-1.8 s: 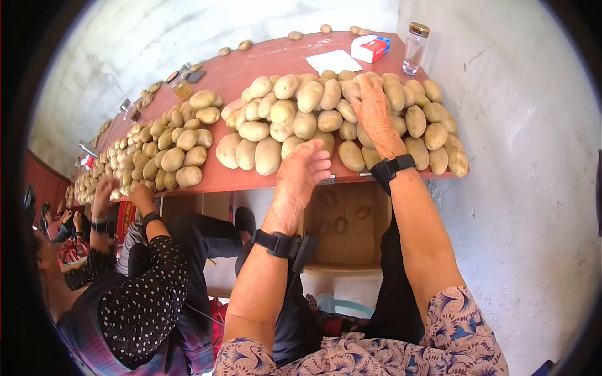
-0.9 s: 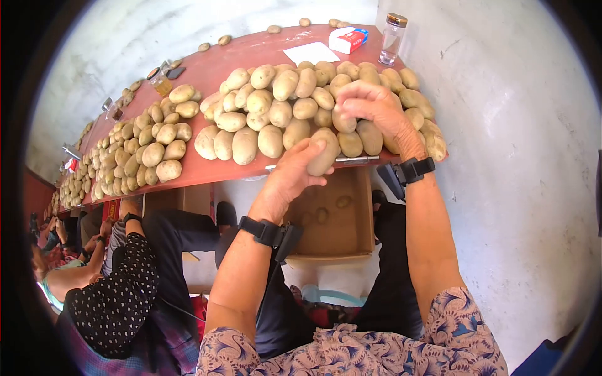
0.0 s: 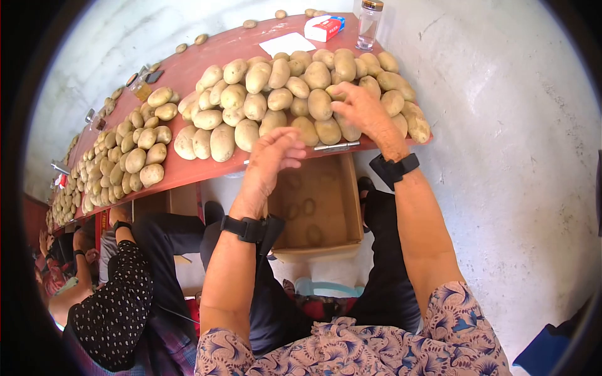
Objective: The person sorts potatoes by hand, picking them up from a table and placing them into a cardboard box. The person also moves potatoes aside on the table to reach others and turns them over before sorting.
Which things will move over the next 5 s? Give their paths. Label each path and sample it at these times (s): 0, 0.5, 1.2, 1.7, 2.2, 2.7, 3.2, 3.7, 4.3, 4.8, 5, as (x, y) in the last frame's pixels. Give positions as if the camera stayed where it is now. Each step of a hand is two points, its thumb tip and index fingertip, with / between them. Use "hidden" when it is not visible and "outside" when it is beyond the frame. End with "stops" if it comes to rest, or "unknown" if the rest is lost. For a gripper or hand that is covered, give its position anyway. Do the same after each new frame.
long yellowish potato: (339, 93) (337, 95) (322, 101) (317, 112) (327, 165) (306, 205) stops
oblong tan potato: (370, 87) (370, 87) (370, 87) (370, 87) (370, 87) (363, 80) (354, 71) (322, 102) (317, 220) stops
left hand: (291, 132)/(297, 131) (241, 135)/(252, 131) (228, 134)/(238, 129) (236, 132)/(245, 129) (264, 130)/(272, 129) (272, 128)/(280, 127) (267, 125)/(275, 124) (267, 128)/(274, 125) (268, 128)/(275, 125) (269, 129)/(276, 127) (272, 129)/(280, 127)
right hand: (336, 103)/(336, 94) (311, 116)/(322, 102) (318, 102)/(325, 93) (313, 113)/(312, 99) (330, 163)/(316, 153) (338, 74)/(344, 51) (345, 73)/(345, 57) (331, 93)/(322, 79) (301, 144)/(295, 141) (358, 82)/(360, 70) (369, 80)/(371, 67)

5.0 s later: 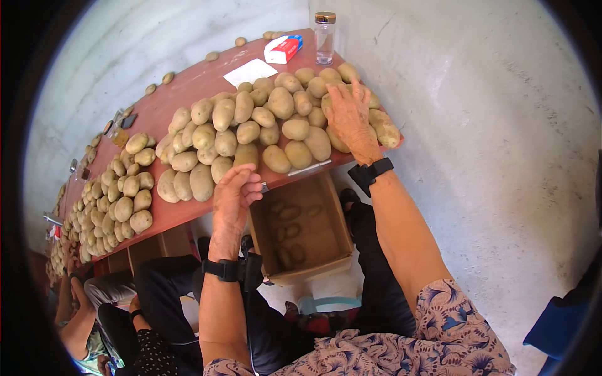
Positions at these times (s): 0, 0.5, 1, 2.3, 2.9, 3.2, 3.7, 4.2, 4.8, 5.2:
small oval potato: (332, 106) (331, 107) (333, 103) (305, 236) (305, 236) hidden hidden hidden hidden hidden
rounded tan potato: hidden hidden hidden (356, 115) (303, 161) (302, 234) hidden hidden hidden hidden
smooth oval potato: hidden hidden hidden (347, 98) (347, 98) (347, 98) (348, 93) (354, 99) (303, 165) (282, 243)
right hand: (330, 102)/(331, 89) (328, 115)/(323, 96) (328, 115)/(325, 92) (345, 120)/(358, 103) (296, 165)/(291, 145) (316, 126)/(313, 110) (345, 108)/(341, 89) (352, 109)/(352, 92) (303, 153)/(304, 148) (294, 164)/(292, 158)

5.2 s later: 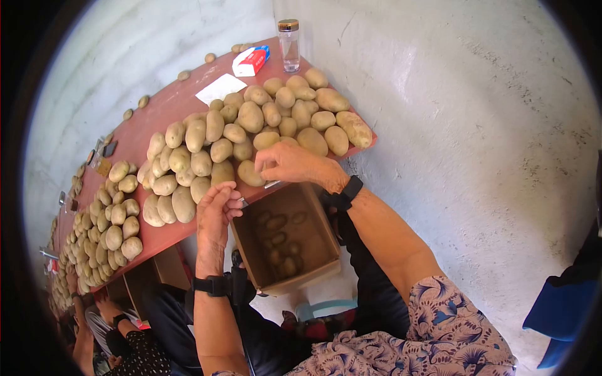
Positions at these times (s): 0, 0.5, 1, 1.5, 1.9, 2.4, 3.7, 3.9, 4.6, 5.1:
left hand: (226, 187)/(233, 184) (224, 188)/(232, 184) (223, 182)/(230, 178) (211, 181)/(219, 177) (199, 183)/(205, 179) (197, 189)/(203, 182) (377, 236)/(362, 212) (379, 232)/(367, 212) (405, 270)/(400, 283) (325, 284)/(328, 285)
right hand: (265, 176)/(263, 170) (261, 182)/(260, 177) (260, 178)/(259, 172) (275, 113)/(269, 103) (290, 104)/(278, 86) (304, 122)/(296, 101) (248, 130)/(228, 114) (221, 125)/(201, 107) (268, 107)/(252, 81) (287, 118)/(282, 109)

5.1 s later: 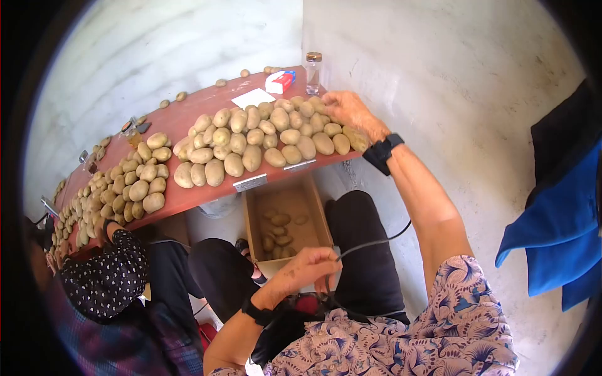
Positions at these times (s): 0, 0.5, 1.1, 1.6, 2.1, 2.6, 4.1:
oblong brownish potato: hidden hidden (320, 114) (302, 111) (305, 116) (307, 110) (277, 167)
left hand: (336, 266)/(339, 269) (291, 251)/(298, 238) (223, 136)/(232, 136) unknown
right hand: (326, 109)/(322, 102) (346, 129)/(343, 123) (324, 115)/(324, 110) (301, 114)/(302, 103) (309, 111)/(308, 108) (315, 97)/(311, 99) (272, 157)/(266, 154)

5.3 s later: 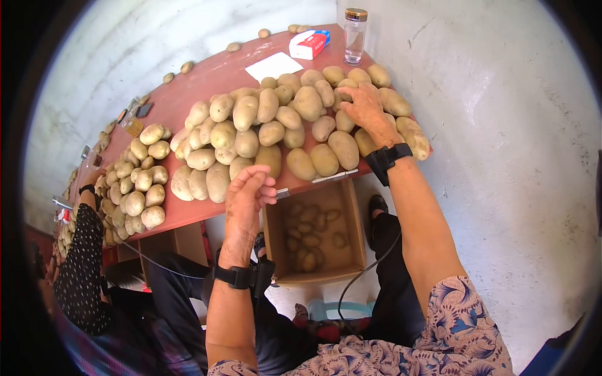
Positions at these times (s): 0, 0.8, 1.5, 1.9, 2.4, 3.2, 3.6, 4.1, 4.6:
medium tan potato: (345, 98) (315, 187) (317, 230) hidden hidden hidden hidden hidden hidden
large plump potato: (308, 102) (308, 102) (308, 102) (307, 99) (309, 100) (310, 100) (310, 102) (311, 114) (303, 207)
right hand: (343, 104)/(341, 90) (312, 194)/(305, 185) (319, 113)/(318, 105) (304, 117)/(304, 100) (302, 115)/(305, 98) (303, 114)/(304, 97) (301, 110)/(300, 97) (316, 123)/(309, 110) (319, 213)/(300, 201)

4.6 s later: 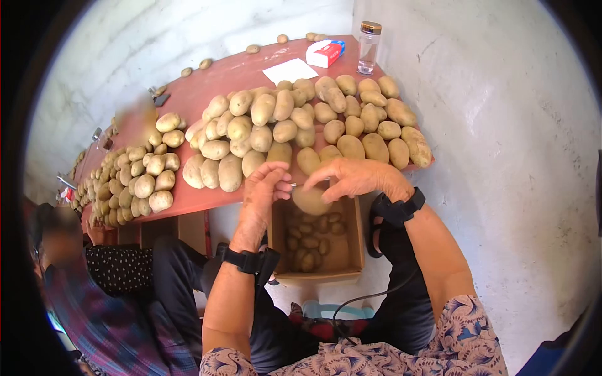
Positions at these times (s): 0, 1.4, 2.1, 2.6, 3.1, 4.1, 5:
left hand: (279, 168)/(285, 165) (267, 167)/(274, 166) (261, 158)/(273, 161) (267, 161)/(278, 165) (273, 165)/(285, 168) (260, 171)/(268, 173) (252, 169)/(261, 171)
right hand: (327, 202)/(310, 191) (283, 199)/(271, 187) (272, 166)/(267, 163) (274, 169)/(270, 168) (280, 176)/(281, 176) (270, 174)/(271, 176) (265, 166)/(269, 172)

